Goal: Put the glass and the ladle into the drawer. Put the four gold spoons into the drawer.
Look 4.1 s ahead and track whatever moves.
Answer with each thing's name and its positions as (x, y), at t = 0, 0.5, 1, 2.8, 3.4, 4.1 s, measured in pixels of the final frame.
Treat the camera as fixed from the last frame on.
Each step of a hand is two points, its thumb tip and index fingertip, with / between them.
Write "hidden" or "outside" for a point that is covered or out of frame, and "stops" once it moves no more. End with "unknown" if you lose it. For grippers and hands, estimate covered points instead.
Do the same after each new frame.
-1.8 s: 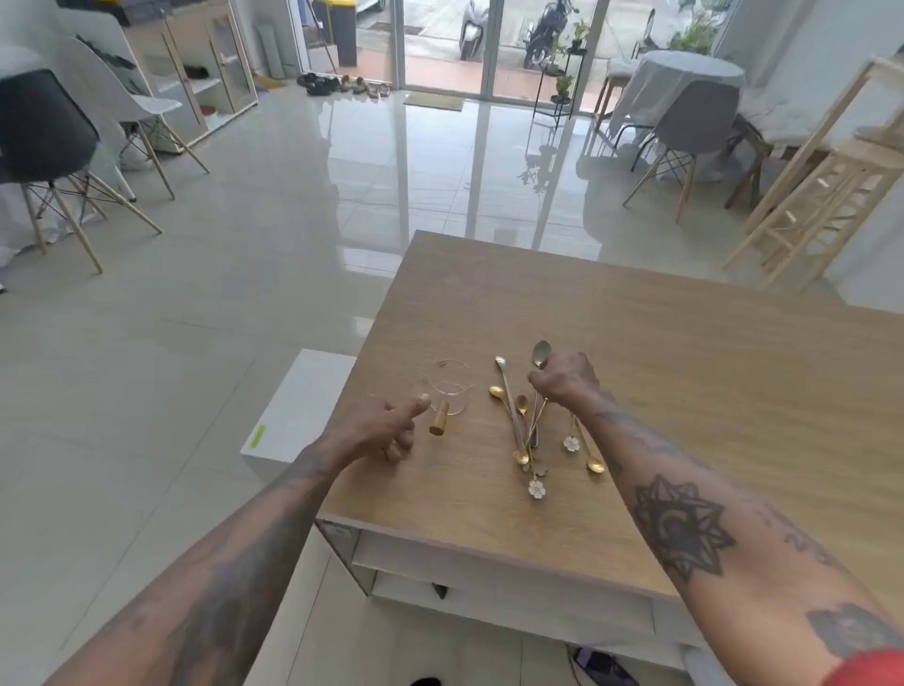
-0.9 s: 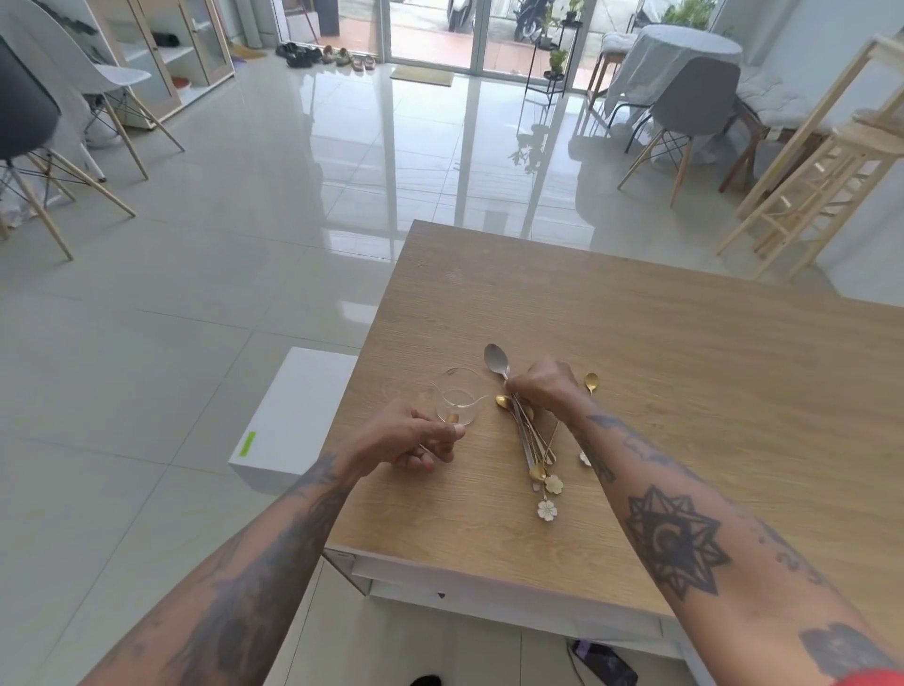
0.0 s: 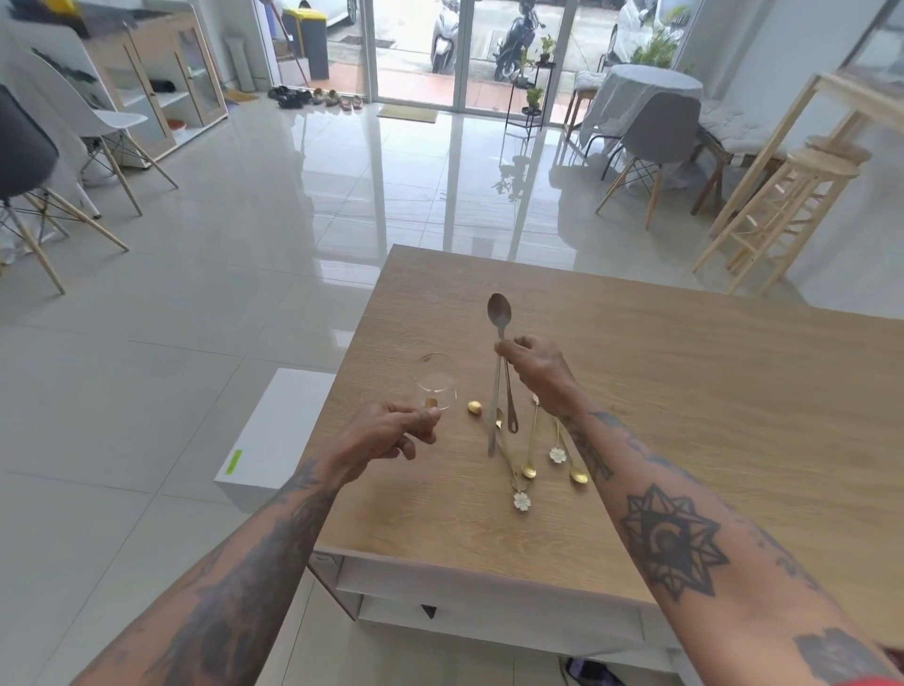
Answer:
small glass with wooden handle: (436, 395) (476, 372) (421, 480) (380, 520) (382, 546) (382, 546)
long silver ladle spoon and stirrer: (501, 368) (567, 361) (531, 500) (414, 524) (417, 559) (417, 559)
left hand: (441, 411)/(436, 426) (483, 417)/(474, 430) (430, 537)/(425, 540) (382, 529)/(383, 555) (323, 627)/(330, 650) (467, 468)/(468, 480)
right hand: (496, 342)/(500, 352) (558, 320)/(568, 335) (516, 450)/(527, 468) (418, 500)/(423, 509) (502, 602)/(501, 636) (636, 454)/(640, 472)

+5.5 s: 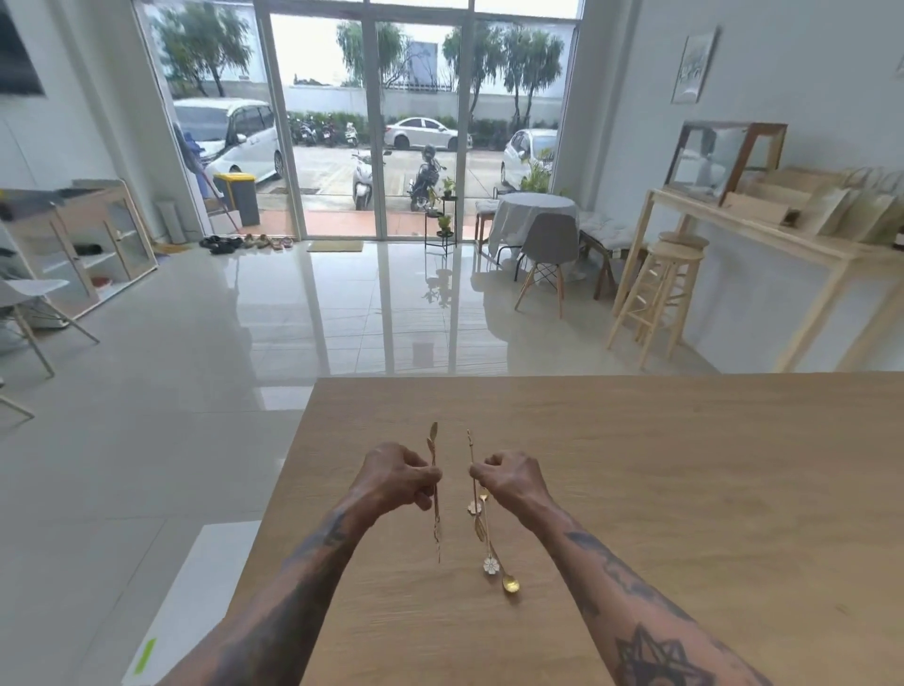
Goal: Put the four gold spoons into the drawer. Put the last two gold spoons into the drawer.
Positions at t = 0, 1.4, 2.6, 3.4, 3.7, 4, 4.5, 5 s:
pair of gold flower spoons: (435, 488) outside outside stops
gold flower spoon: (473, 482) outside outside stops
gold flower spoon: (487, 535) (487, 535) (487, 535) (487, 535) (487, 535) (487, 535) (486, 518) (475, 484)
gold flower spoon: (493, 549) (493, 549) (493, 549) (493, 549) (493, 549) (493, 549) (499, 531) (532, 493)
left hand: (440, 470)/(433, 484) outside outside outside (466, 619)/(471, 623) (489, 541)/(490, 546) (478, 531)/(475, 536) (475, 490)/(471, 508)
right hand: (472, 469)/(478, 482) outside (442, 683)/outside outside (573, 643)/(582, 662) (529, 584)/(527, 587) (507, 550)/(518, 560) (532, 524)/(531, 539)

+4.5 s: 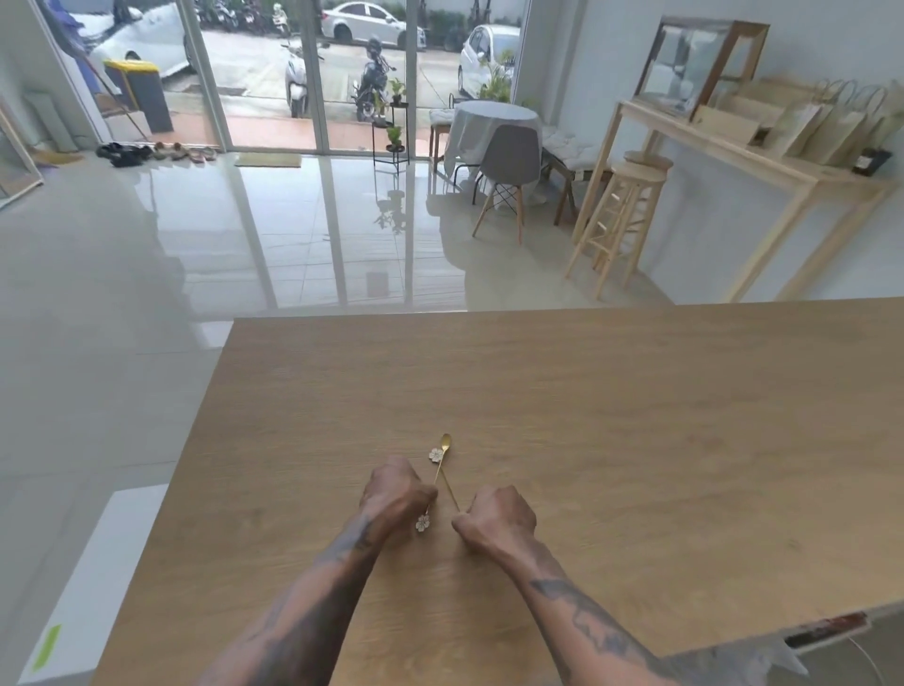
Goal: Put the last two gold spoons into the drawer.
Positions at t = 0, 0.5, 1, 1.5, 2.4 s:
gold flower spoon: (435, 482) (421, 448) (453, 446) outside outside
gold flower spoon: (451, 492) (487, 455) (604, 436) outside (403, 679)
left hand: (426, 497)/(422, 505) (421, 456)/(416, 475) (454, 472)/(458, 501) outside outside
right hand: (459, 513)/(471, 522) (487, 491)/(486, 508) (608, 488)/(610, 526) outside outside

